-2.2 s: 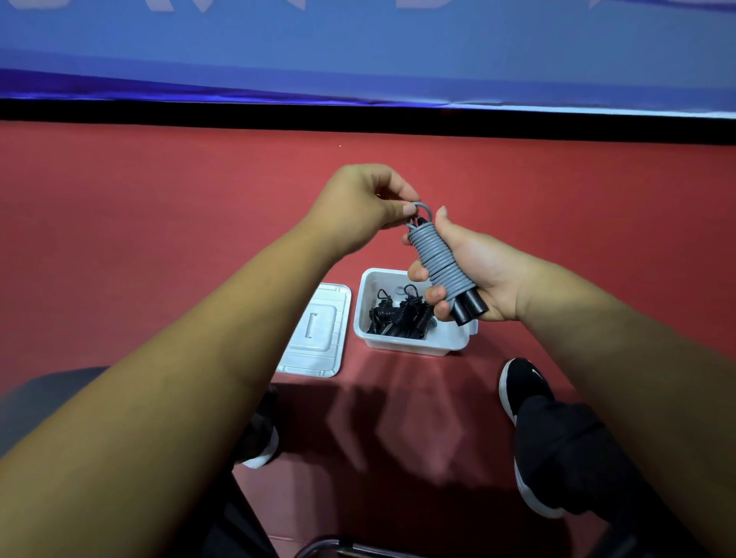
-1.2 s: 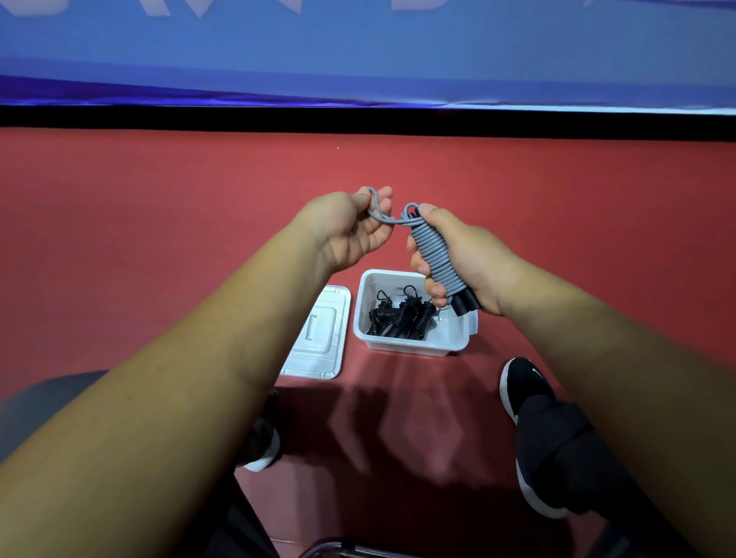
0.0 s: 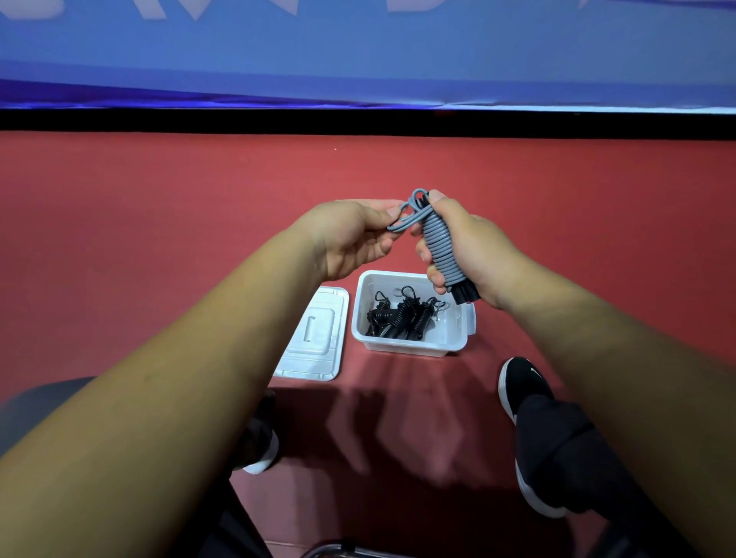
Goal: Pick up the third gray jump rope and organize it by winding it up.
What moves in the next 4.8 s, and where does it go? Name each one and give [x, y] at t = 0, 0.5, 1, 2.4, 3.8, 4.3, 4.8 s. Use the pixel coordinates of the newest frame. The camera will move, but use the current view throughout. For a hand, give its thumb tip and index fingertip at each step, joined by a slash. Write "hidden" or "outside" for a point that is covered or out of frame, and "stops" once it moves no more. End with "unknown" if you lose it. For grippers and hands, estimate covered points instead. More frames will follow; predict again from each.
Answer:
left hand: [394, 219]/[407, 212] [399, 214]/[404, 209] [399, 215]/[404, 210] [405, 202]/[408, 207] [414, 198]/[427, 182] [406, 216]/[411, 209] [383, 192]/[389, 182]
right hand: [429, 193]/[411, 236] [426, 198]/[405, 248] [425, 200]/[413, 244] [415, 188]/[412, 231] [434, 198]/[419, 219] [421, 213]/[418, 237] [410, 219]/[418, 237]

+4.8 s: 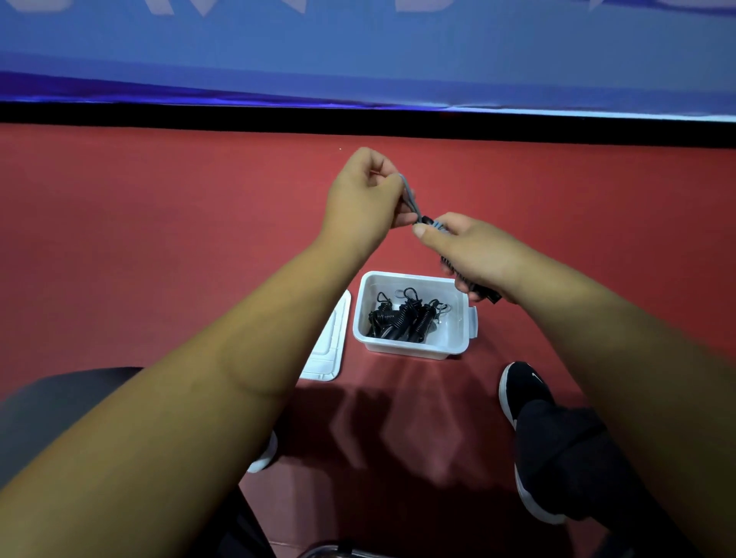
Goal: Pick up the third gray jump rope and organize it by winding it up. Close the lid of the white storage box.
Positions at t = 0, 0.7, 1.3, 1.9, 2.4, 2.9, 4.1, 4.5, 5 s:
gray jump rope with black handles: [449, 251] [455, 232] [439, 278] [427, 318] [432, 322] [432, 322] hidden hidden hidden
white storage box lid: [328, 342] [328, 342] [328, 342] [328, 342] [328, 342] [328, 342] [372, 316] [410, 304] [413, 311]
left hand: [389, 194]/[395, 184] [400, 200]/[419, 199] [373, 236]/[380, 231] [340, 295]/[348, 294] [313, 344]/[322, 345] [305, 405]/[307, 396] [317, 290]/[311, 283] [358, 293]/[359, 282] [361, 304]/[362, 297]
right hand: [416, 221]/[423, 239] [437, 224]/[446, 239] [425, 273]/[441, 277] [433, 304]/[437, 315] [370, 321]/[369, 325] [353, 356]/[349, 362] [421, 304]/[429, 335] [464, 303]/[468, 310] [462, 306]/[475, 311]

